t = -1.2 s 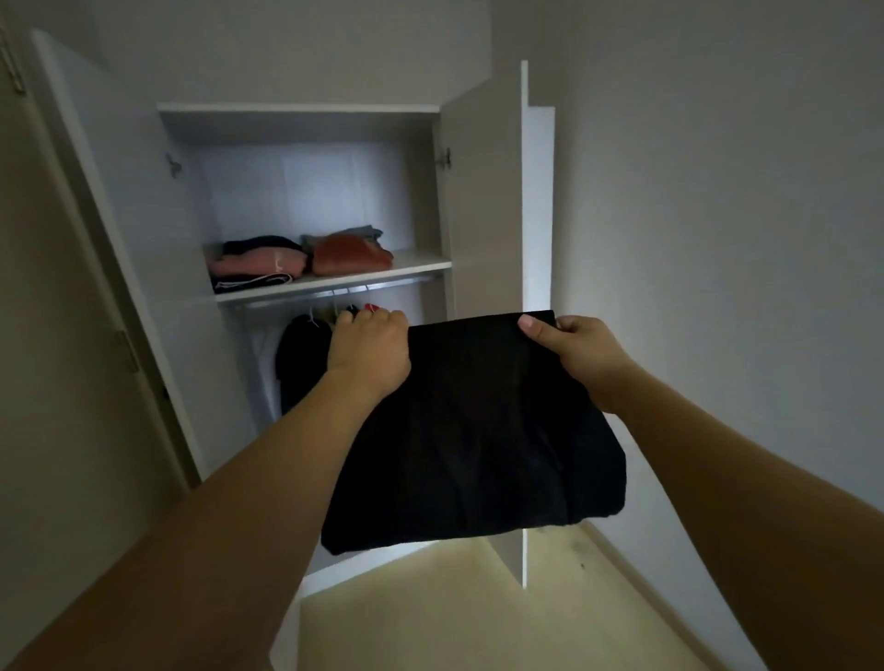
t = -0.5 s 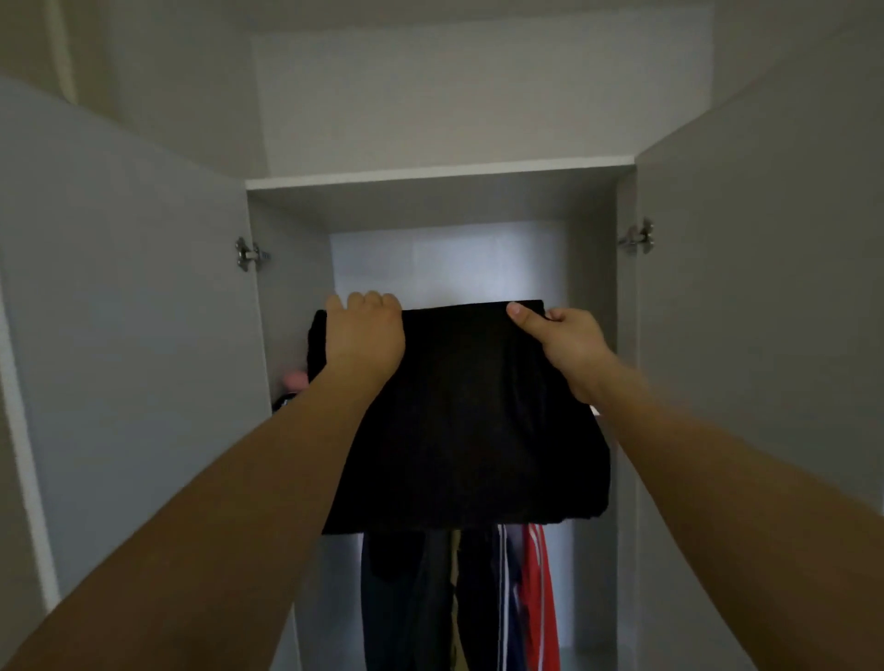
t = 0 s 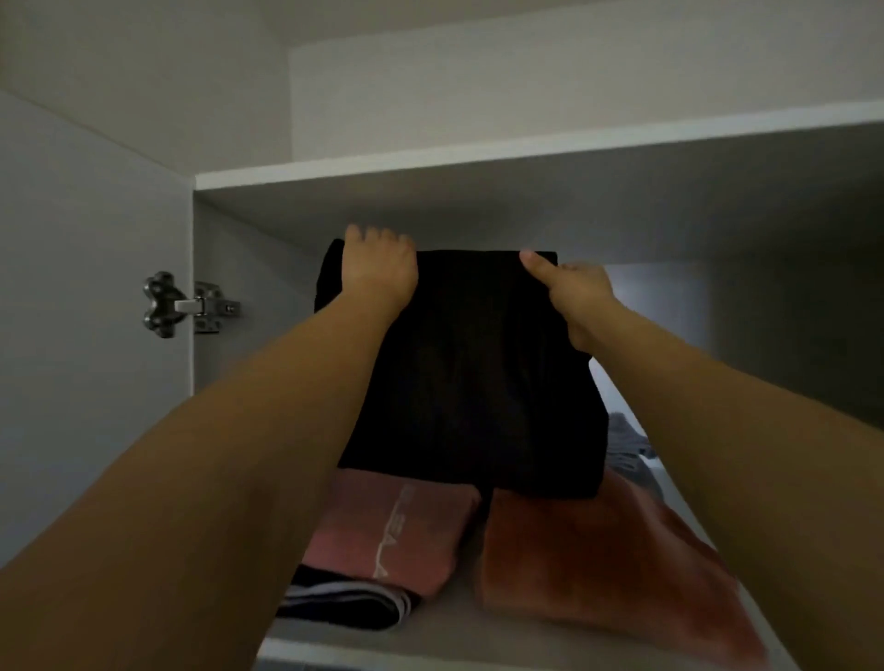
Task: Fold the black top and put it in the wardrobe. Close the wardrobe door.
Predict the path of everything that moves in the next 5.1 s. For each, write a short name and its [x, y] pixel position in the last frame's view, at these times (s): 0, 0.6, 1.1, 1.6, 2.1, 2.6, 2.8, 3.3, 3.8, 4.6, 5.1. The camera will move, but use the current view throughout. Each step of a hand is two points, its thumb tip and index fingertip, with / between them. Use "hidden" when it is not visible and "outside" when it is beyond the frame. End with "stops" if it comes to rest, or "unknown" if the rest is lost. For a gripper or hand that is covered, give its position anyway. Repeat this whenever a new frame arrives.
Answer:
folded black top: [470, 371] [437, 398] [430, 410] outside stops
white wardrobe door: [83, 401] [83, 401] [83, 401] [83, 401] [83, 401] outside outside [323, 651] [365, 564] [336, 629] [336, 629]
left hand: [397, 260]/[390, 254] [392, 390]/[392, 384] [386, 410]/[383, 412] [317, 412]/[311, 397] outside unknown
right hand: [517, 249]/[529, 277] [459, 397]/[479, 402] [464, 409]/[481, 409] [399, 399]/[415, 371] [127, 463]/[135, 381] unknown

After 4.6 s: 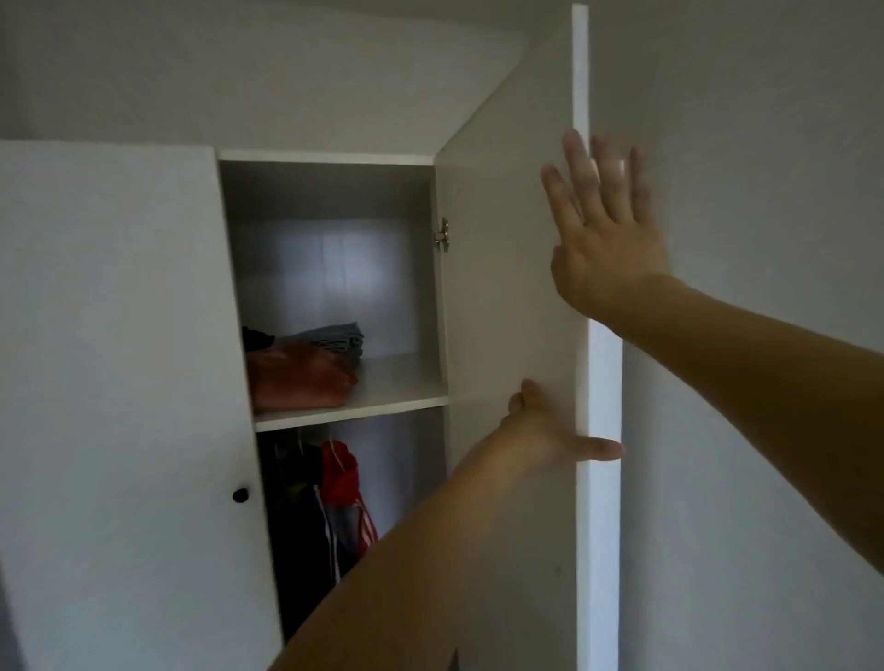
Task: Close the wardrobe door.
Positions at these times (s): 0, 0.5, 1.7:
white wardrobe door: [514, 429] [473, 457] [366, 405]
left hand: [622, 440]/[523, 380] [498, 434]/[481, 397] [258, 385]/[244, 337]
right hand: [558, 241]/[560, 158] [461, 264]/[466, 238] [292, 402]/[294, 338]

